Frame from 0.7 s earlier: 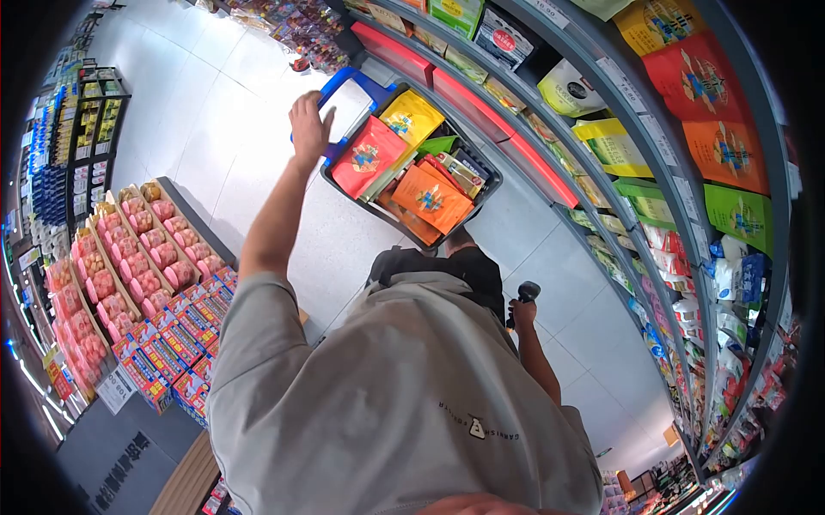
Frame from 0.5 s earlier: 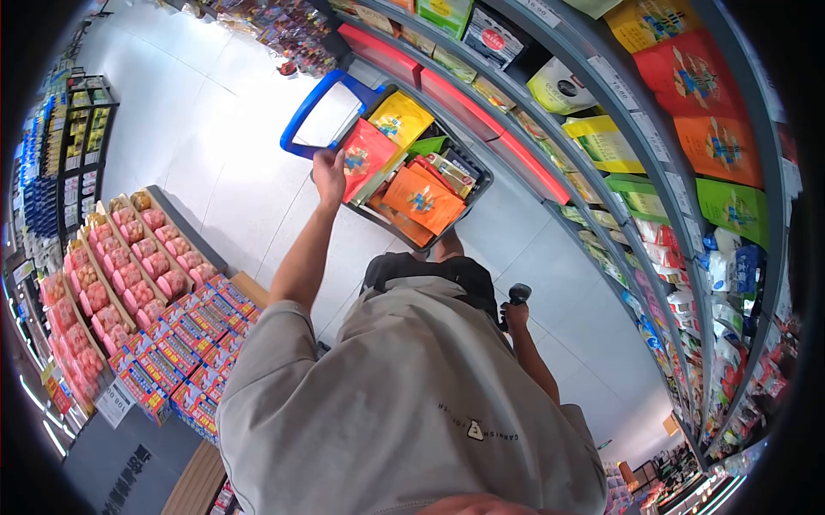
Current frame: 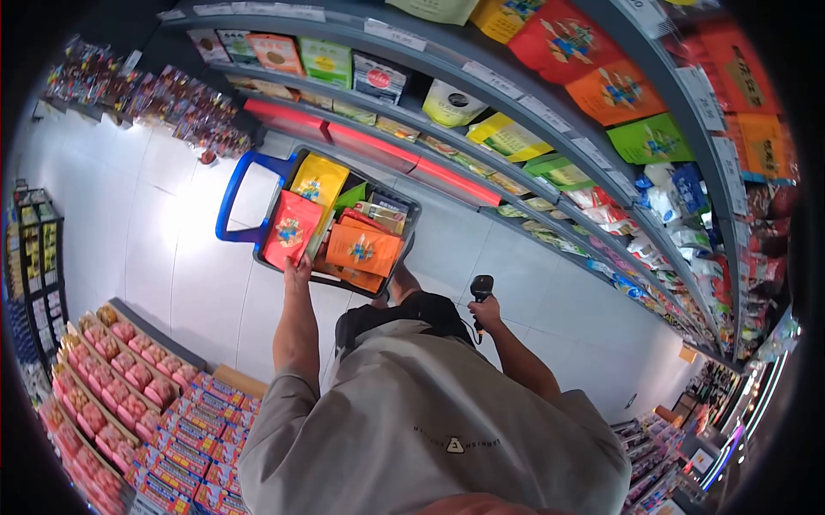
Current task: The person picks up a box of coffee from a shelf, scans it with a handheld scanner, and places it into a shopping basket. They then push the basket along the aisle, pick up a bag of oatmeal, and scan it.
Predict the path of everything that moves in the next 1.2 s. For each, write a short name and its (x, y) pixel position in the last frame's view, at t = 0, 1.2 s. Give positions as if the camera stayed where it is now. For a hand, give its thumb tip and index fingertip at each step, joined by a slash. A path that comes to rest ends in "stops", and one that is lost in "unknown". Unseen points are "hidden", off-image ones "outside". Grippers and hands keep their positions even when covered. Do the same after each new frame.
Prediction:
black handheld barcode scanner: (481, 294) (494, 260)
red oatmeal bag: (291, 230) (390, 240)
left hand: (284, 255)/(297, 250) (347, 270)/(345, 263)
right hand: (470, 303)/(477, 301) (475, 262)/(476, 257)

